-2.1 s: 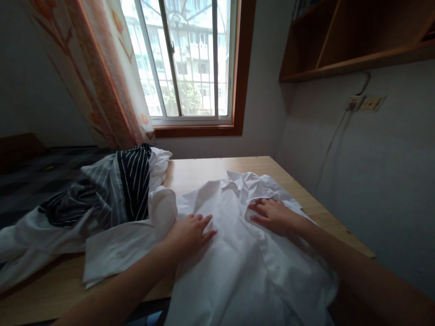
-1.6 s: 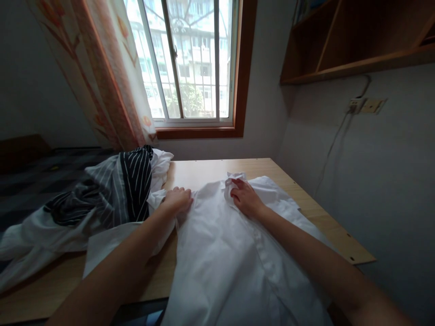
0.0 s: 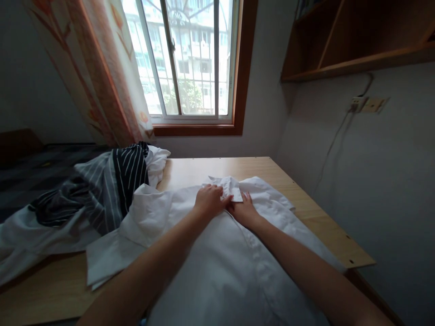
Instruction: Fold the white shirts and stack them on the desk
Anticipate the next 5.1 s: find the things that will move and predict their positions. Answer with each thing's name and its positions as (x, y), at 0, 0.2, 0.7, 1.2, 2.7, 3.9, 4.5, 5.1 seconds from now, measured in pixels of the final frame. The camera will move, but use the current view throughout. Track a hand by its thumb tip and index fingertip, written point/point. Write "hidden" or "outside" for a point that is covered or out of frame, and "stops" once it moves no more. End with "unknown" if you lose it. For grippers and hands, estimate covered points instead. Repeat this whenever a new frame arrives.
left hand: (231, 195)/(221, 198) (221, 194)/(220, 199) (219, 190)/(222, 188) (214, 191)/(212, 194) (202, 185)/(202, 189) (208, 192)/(211, 181) (214, 210)/(217, 198) (227, 202)/(227, 206)
right hand: (227, 206)/(223, 198) (229, 204)/(227, 197) (263, 177)/(256, 175) (256, 183)/(258, 182) (292, 143)/(299, 143) (240, 190)/(240, 182) (248, 204)/(247, 194) (241, 188)/(233, 184)

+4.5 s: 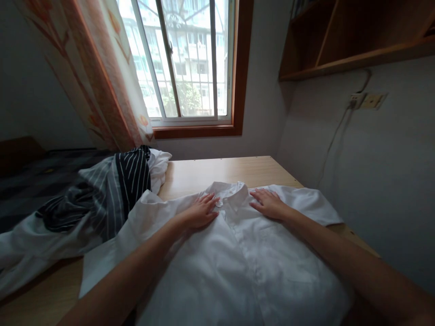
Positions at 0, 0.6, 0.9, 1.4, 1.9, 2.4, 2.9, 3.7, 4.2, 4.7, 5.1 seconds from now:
left hand: (217, 210)/(220, 198) (230, 202)/(230, 205) (230, 199)/(230, 205) (230, 202)/(230, 207) (214, 197)/(220, 190) (214, 195)/(219, 193) (212, 195)/(217, 194) (212, 200)/(220, 197) (217, 186)/(216, 189) (220, 195)/(224, 181) (215, 198)/(215, 186)
right hand: (251, 203)/(250, 193) (243, 187)/(235, 183) (244, 190)/(239, 191) (247, 185)/(247, 188) (254, 183)/(250, 180) (250, 184)/(250, 180) (252, 180)/(253, 176) (228, 193)/(232, 198) (232, 187)/(236, 194) (233, 190)/(232, 192) (236, 191)/(232, 186)

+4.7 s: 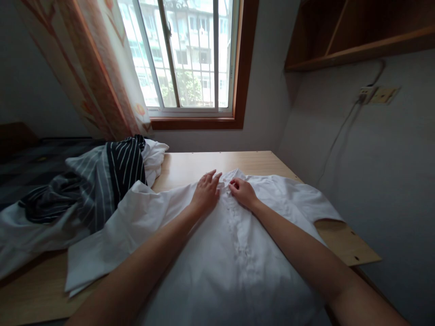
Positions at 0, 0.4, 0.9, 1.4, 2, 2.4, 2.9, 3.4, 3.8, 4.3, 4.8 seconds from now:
left hand: (217, 190)/(221, 175) (212, 193)/(211, 180) (213, 197)/(214, 190) (217, 195)/(218, 183) (218, 194)/(217, 183) (224, 199)/(224, 189) (224, 200)/(224, 189) (206, 194)/(204, 185) (205, 193)/(200, 181) (198, 174)/(199, 172) (204, 173)/(207, 173)

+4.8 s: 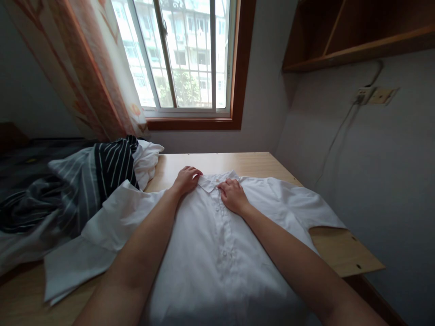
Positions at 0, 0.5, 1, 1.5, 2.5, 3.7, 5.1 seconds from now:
left hand: (199, 176)/(202, 176) (200, 176)/(198, 177) (198, 175)/(197, 176) (218, 183)/(219, 178) (224, 190)/(224, 183) (233, 197)/(234, 187) (233, 196)/(234, 187)
right hand: (222, 191)/(218, 187) (222, 192)/(218, 188) (222, 192)/(218, 188) (222, 192)/(218, 188) (232, 186)/(233, 178) (232, 180)/(232, 174) (243, 184)/(236, 184)

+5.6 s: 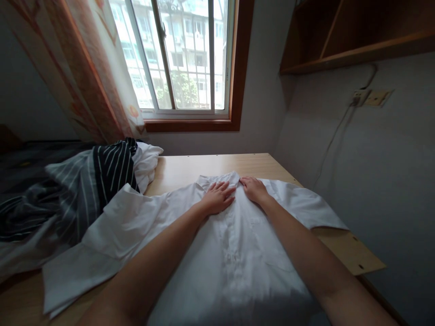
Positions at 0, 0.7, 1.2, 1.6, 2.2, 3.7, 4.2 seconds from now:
right hand: (245, 185)/(238, 181) (234, 185)/(232, 179) (232, 187)/(232, 179) (232, 187)/(232, 179) (232, 187)/(232, 179) (227, 184)/(224, 184) (226, 187)/(225, 184)

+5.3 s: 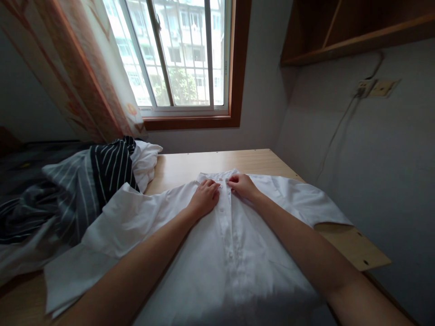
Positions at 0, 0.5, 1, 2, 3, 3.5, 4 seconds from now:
left hand: (217, 192)/(221, 187) (218, 190)/(221, 188) (218, 185)/(219, 187) (219, 186)/(220, 186) (218, 185)/(218, 186) (219, 183)/(218, 187) (217, 186)/(218, 187)
right hand: (229, 183)/(229, 186) (222, 184)/(222, 187) stops

